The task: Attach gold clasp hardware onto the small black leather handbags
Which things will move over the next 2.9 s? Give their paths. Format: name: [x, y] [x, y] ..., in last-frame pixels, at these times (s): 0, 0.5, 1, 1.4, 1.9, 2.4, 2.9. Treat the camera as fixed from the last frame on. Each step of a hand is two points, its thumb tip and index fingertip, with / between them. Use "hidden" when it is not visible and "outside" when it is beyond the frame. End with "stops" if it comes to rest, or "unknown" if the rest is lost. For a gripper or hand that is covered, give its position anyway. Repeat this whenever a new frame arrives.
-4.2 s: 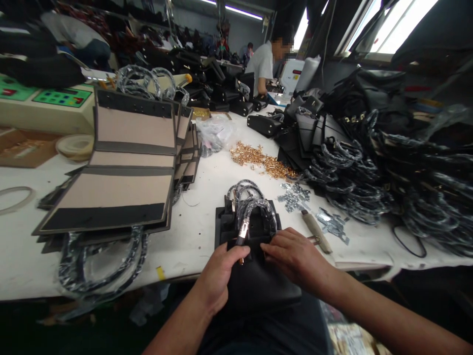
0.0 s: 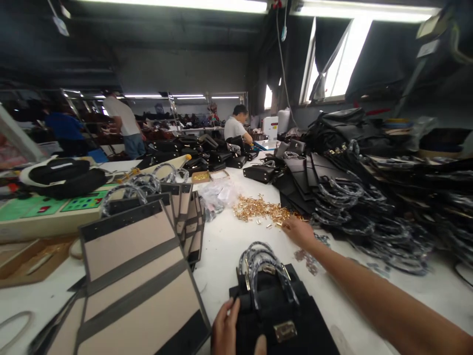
small black leather handbag: hidden [280, 324] [280, 324] [286, 346] [285, 353] outside outside
small gold clasp piece: [282, 225] [291, 231] [296, 238] [314, 344] outside outside outside
right hand: [285, 228]/[284, 229] [293, 225]/[289, 222] [300, 234]/[293, 237] [326, 333]/[305, 334] outside outside outside

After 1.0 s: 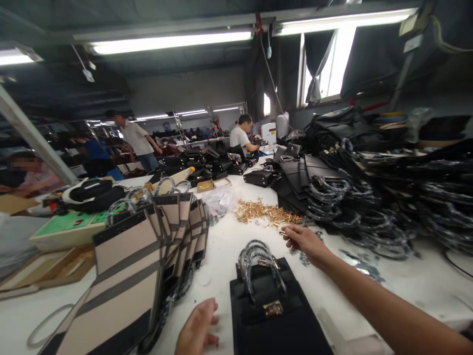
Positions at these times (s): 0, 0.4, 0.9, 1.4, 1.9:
small black leather handbag: [272, 308] [276, 324] [275, 330] [273, 342] [275, 340]
small gold clasp piece: [283, 233] [287, 311] [278, 326] [282, 350] [261, 335]
right hand: [285, 229]/[282, 232] [295, 300]/[283, 306] [281, 324]/[274, 330] [287, 354]/outside [261, 344]/[262, 335]

